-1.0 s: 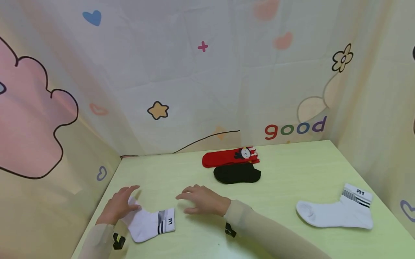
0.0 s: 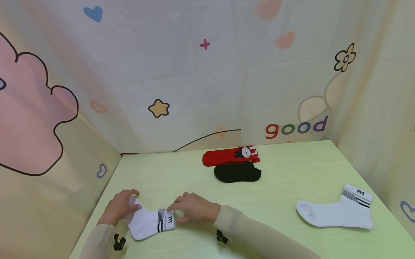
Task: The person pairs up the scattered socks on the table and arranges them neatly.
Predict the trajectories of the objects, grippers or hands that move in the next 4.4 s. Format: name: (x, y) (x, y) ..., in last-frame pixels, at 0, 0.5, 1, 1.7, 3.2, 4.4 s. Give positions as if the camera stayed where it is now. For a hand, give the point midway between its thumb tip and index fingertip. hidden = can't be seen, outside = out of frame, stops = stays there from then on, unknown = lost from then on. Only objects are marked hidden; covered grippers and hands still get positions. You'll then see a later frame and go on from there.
white sock with black stripes: (143, 222) (142, 222) (142, 222) (143, 221) (141, 220) (149, 213)
left hand: (146, 195) (146, 195) (146, 196) (146, 196) (137, 194) (140, 189)
right hand: (177, 211) (176, 214) (176, 215) (176, 215) (171, 210) (178, 201)

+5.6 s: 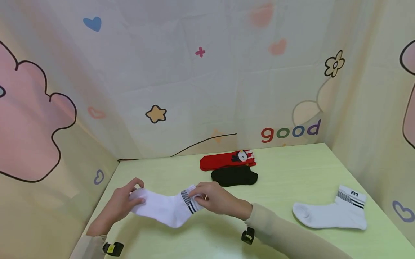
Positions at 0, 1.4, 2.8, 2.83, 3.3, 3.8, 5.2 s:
white sock with black stripes: (165, 208) (193, 202) (218, 203) (218, 203) (226, 205) (233, 208) (240, 213)
left hand: (150, 189) (172, 189) (195, 191) (195, 191) (201, 194) (208, 197) (216, 203)
right hand: (195, 194) (221, 191) (246, 188) (246, 188) (252, 189) (258, 190) (263, 195)

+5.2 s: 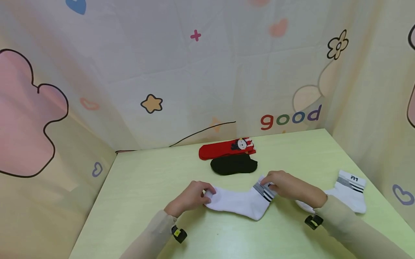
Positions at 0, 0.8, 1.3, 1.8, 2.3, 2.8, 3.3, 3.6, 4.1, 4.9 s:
left hand: (216, 193) (216, 194) (215, 193) (215, 193) (215, 192) (224, 185) (245, 180) (258, 177) (273, 176) (291, 182)
right hand: (263, 184) (263, 186) (263, 188) (263, 188) (263, 188) (274, 179) (293, 174) (303, 174) (315, 171) (326, 172)

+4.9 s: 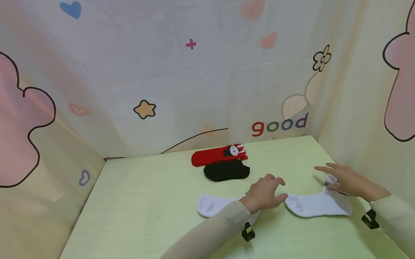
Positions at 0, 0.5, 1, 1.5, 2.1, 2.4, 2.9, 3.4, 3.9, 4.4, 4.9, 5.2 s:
left hand: (282, 186) (288, 195) (292, 199) (294, 200) (293, 202) (293, 202) (293, 202) (293, 203) (293, 202) (293, 201) (295, 200) (295, 197)
right hand: (314, 176) (318, 178) (319, 179) (319, 180) (319, 183) (318, 183) (318, 183) (319, 184) (319, 183) (319, 183) (322, 180) (325, 179)

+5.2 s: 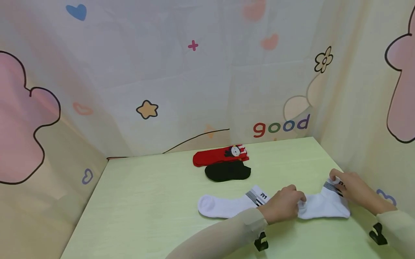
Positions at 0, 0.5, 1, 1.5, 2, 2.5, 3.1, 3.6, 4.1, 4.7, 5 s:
white sock with black stripes: (325, 205) (322, 203) (316, 199) (310, 196) (303, 193) (299, 193) (291, 191) (284, 190) (276, 190) (266, 190) (261, 190)
left hand: (296, 198) (296, 197) (290, 194) (283, 192) (275, 189) (269, 187) (261, 185) (254, 185) (245, 184) (233, 182) (228, 183)
right hand: (326, 180) (325, 181) (323, 176) (319, 172) (315, 170) (311, 169) (307, 168) (302, 168) (295, 168) (286, 169) (282, 170)

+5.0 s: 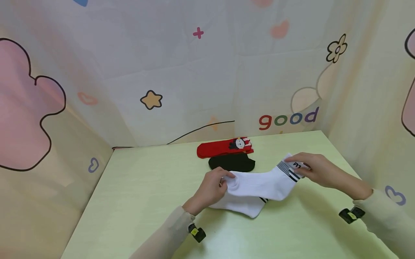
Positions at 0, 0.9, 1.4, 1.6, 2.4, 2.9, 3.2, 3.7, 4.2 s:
white sock with black stripes: (265, 184) (253, 189) (247, 192) (245, 194) (240, 196) (239, 196) stops
left hand: (231, 176) (219, 180) (214, 183) (212, 183) (209, 185) (210, 187) stops
right hand: (287, 165) (275, 170) (269, 173) (267, 174) (263, 177) (263, 177) (263, 178) (262, 180) (261, 183)

